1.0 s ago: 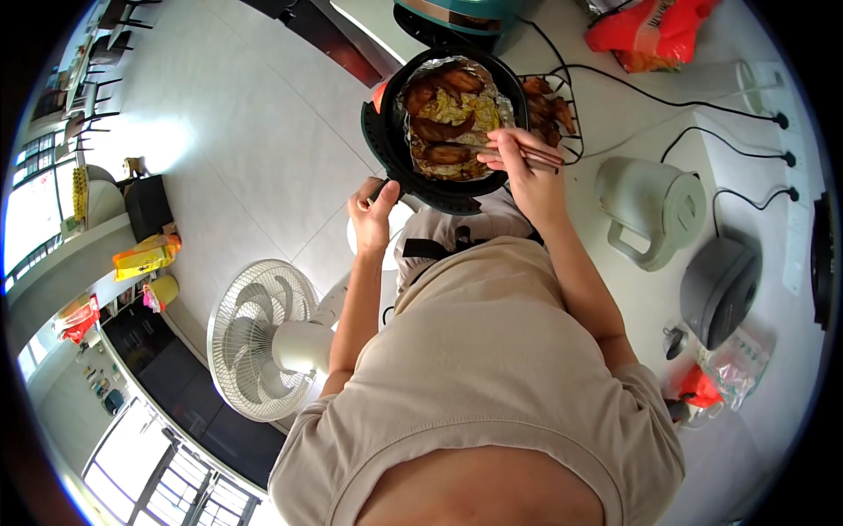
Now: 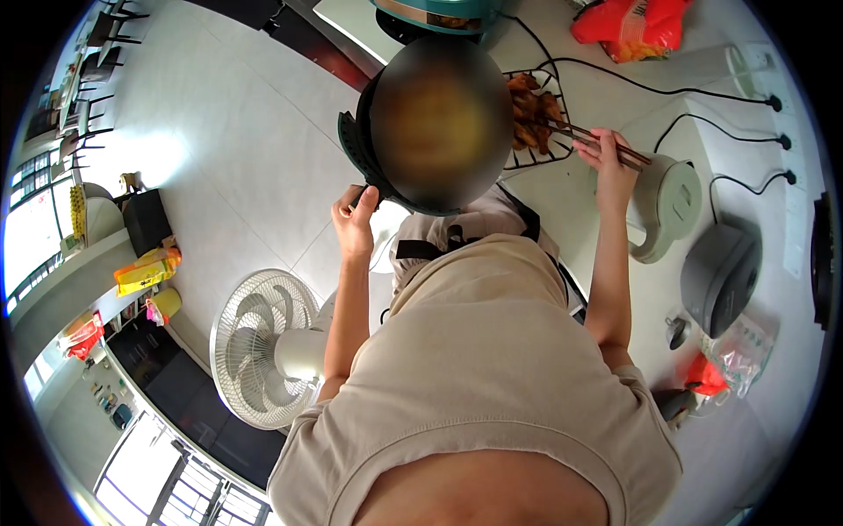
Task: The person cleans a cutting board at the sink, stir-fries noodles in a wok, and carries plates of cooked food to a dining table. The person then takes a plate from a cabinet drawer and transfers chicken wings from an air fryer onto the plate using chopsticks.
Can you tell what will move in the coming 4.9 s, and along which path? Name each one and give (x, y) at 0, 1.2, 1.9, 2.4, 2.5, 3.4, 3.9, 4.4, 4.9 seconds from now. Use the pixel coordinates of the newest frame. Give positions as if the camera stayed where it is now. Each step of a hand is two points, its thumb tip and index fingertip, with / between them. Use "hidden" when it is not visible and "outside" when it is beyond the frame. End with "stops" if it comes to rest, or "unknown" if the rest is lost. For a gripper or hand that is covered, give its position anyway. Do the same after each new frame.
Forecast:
black foil-lined air fryer basket: (429, 124) (427, 131) (435, 133) (435, 131) (433, 131) (429, 134) (423, 131) (423, 130) (412, 132)
pair of brown wooden chopsticks: (595, 141) (542, 135) (541, 134) (602, 146) (601, 144) (498, 143) (495, 144) (540, 156) (582, 144)
right hand: (611, 130)/(598, 131) (535, 114)/(516, 121) (539, 113)/(520, 122) (613, 131)/(597, 129) (614, 131)/(599, 130) (515, 129)/(499, 134) (505, 131)/(488, 133) (551, 142)/(530, 145) (582, 128)/(566, 128)

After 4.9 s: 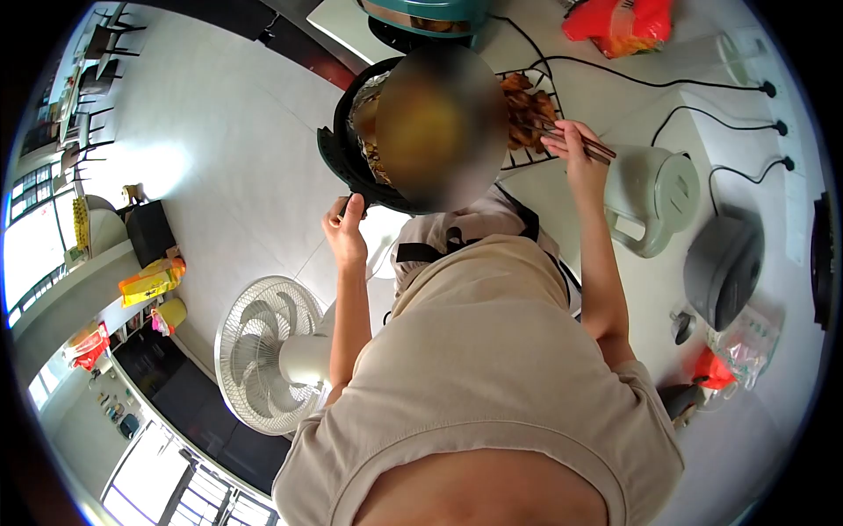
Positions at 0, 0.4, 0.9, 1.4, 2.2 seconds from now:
pair of brown wooden chopsticks: (577, 139) (514, 151) (560, 147) (542, 145) (568, 128)
small browned chicken piece: (429, 154) (429, 154) (441, 133) (463, 140) (479, 95)
left hand: (355, 194)/(359, 214) (356, 200)/(358, 218) (353, 196)/(360, 215) (357, 180)/(357, 199) (358, 181)/(364, 198)
right hand: (576, 122)/(561, 124) (524, 138)/(512, 140) (590, 136)/(569, 137) (552, 130)/(537, 131) (603, 124)/(584, 125)

